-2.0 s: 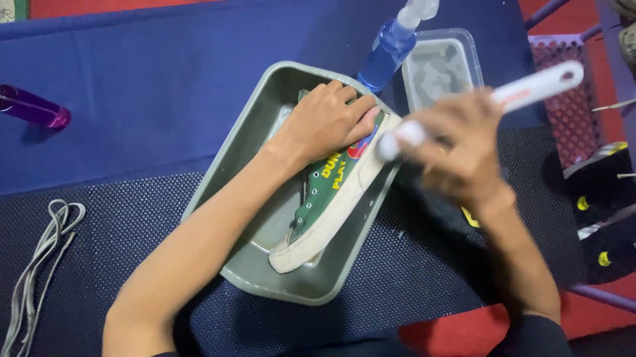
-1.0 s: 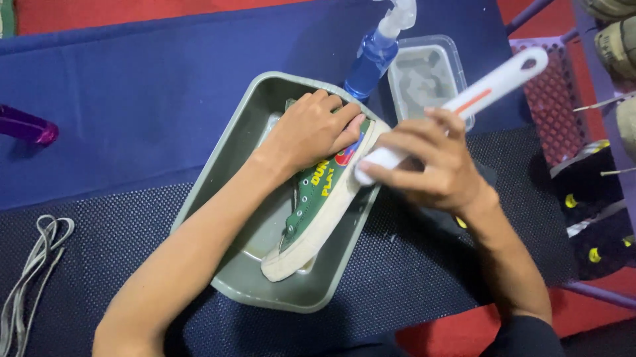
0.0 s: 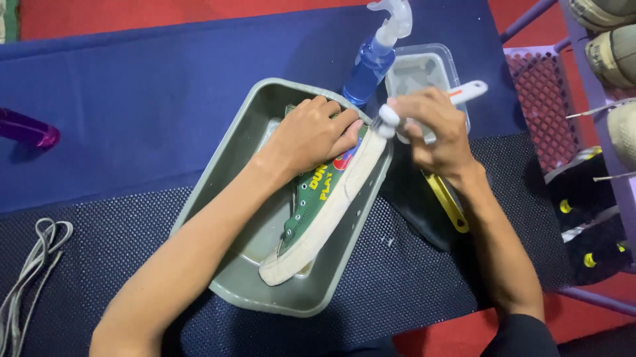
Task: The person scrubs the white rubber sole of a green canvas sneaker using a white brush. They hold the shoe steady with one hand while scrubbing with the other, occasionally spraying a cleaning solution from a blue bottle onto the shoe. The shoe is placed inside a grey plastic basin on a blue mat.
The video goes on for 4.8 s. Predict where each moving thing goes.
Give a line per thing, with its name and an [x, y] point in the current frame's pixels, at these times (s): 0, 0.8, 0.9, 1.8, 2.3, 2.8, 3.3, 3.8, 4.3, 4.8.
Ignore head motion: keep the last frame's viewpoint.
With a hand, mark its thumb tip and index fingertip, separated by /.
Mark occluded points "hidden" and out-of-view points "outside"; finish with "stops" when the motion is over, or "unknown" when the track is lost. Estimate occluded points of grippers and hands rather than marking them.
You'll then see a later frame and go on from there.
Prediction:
white long-handled brush: [430, 104] [450, 101] [454, 112] [466, 112] [433, 159] [406, 182] [416, 168] [397, 184] [379, 210] [425, 164]
right hand: [405, 121]/[390, 113] [407, 142]/[383, 132] [397, 154]/[372, 159] [399, 141]/[377, 138] [357, 200]/[349, 206] [331, 239]/[327, 242] [349, 208]/[335, 215] [328, 242]/[318, 246] [320, 267]/[306, 272] [347, 212]/[342, 220]

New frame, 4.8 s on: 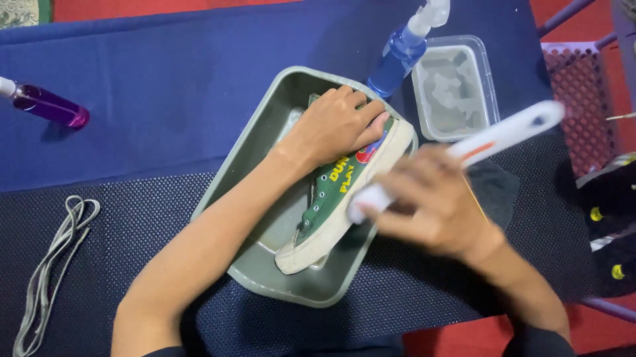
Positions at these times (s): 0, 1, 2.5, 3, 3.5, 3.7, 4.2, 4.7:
white long-handled brush: [455, 159] [469, 140] [490, 117] [471, 94] [489, 89] [491, 97] [492, 96] [472, 99]
right hand: [370, 204]/[365, 213] [391, 184]/[383, 187] [425, 148]/[398, 157] [438, 111]/[416, 108] [433, 113]/[417, 114] [425, 125]/[404, 133] [432, 126]/[405, 126] [429, 114]/[413, 99]

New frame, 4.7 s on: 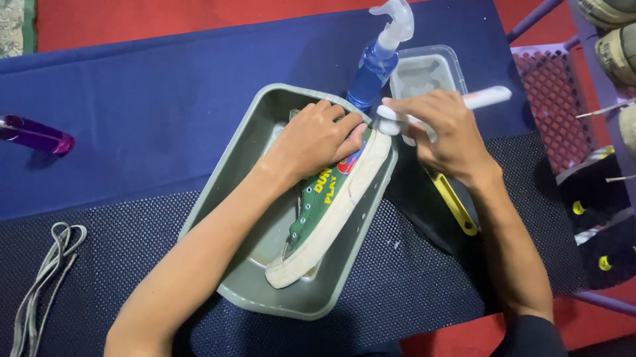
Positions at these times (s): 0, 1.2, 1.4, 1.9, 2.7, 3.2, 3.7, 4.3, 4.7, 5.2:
white long-handled brush: [443, 107] [455, 130] [457, 130] [460, 142] [459, 140] [454, 137] [452, 138] [456, 138] [452, 131] [453, 143]
right hand: [405, 123]/[388, 110] [409, 131]/[392, 108] [406, 136]/[393, 112] [408, 144]/[400, 118] [410, 144]/[400, 119] [402, 136]/[393, 111] [401, 136]/[393, 111] [407, 145]/[409, 124] [407, 143]/[406, 132] [398, 165]/[392, 163]

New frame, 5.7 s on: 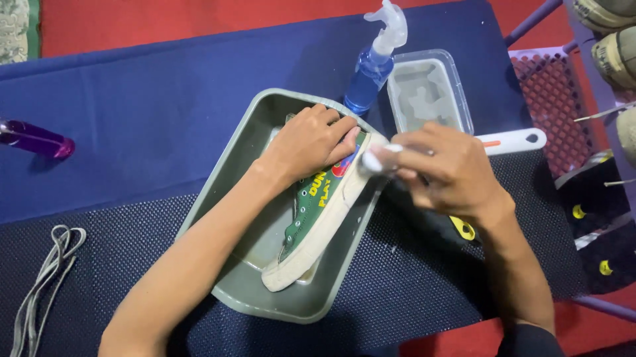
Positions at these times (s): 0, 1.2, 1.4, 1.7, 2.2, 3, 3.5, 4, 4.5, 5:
white long-handled brush: [453, 150] [457, 135] [444, 160] [438, 161] [455, 154] [460, 122] [458, 123] [452, 138] [447, 139] [442, 138]
right hand: [395, 164]/[390, 166] [415, 169]/[374, 152] [380, 199]/[350, 189] [373, 206]/[347, 197] [392, 172]/[362, 173] [419, 138]/[386, 125] [419, 137]/[394, 134] [406, 148]/[392, 126] [404, 143]/[389, 117] [400, 138]/[383, 112]

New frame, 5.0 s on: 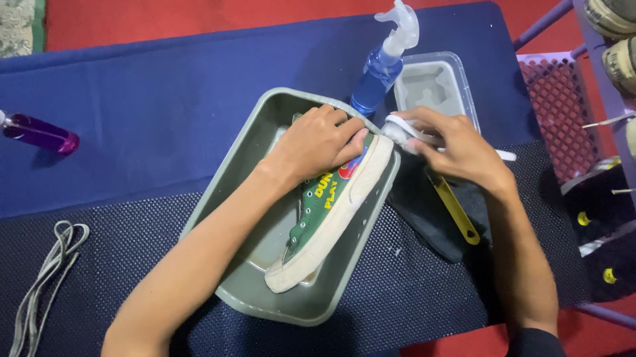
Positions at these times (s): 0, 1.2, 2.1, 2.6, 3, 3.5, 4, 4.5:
white long-handled brush: [449, 142] [467, 105] [463, 95] [468, 96] [465, 97] [467, 96] [469, 94] [462, 100]
right hand: [407, 140]/[390, 114] [419, 129]/[379, 120] [414, 119]/[380, 111] [419, 114]/[381, 109] [411, 126]/[376, 128] [413, 126]/[379, 126] [423, 127]/[382, 125] [427, 133]/[387, 119]

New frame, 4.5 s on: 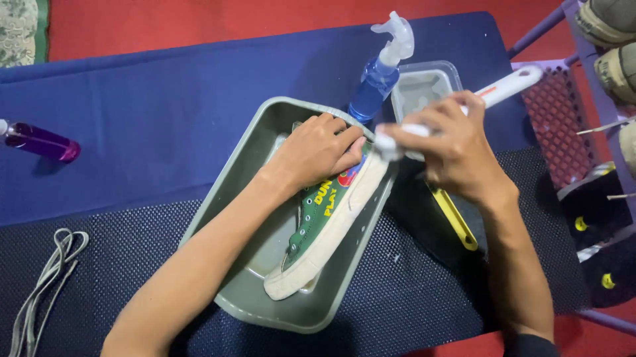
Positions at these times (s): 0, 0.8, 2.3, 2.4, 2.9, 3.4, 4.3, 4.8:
white long-handled brush: [458, 109] [456, 138] [457, 174] [458, 177] [460, 175] [460, 155] [469, 148] [463, 137]
right hand: [424, 141]/[385, 128] [411, 145]/[390, 125] [408, 159]/[389, 132] [409, 159]/[395, 129] [412, 160]/[396, 130] [420, 154]/[389, 128] [398, 178]/[374, 176] [388, 167]/[379, 174]

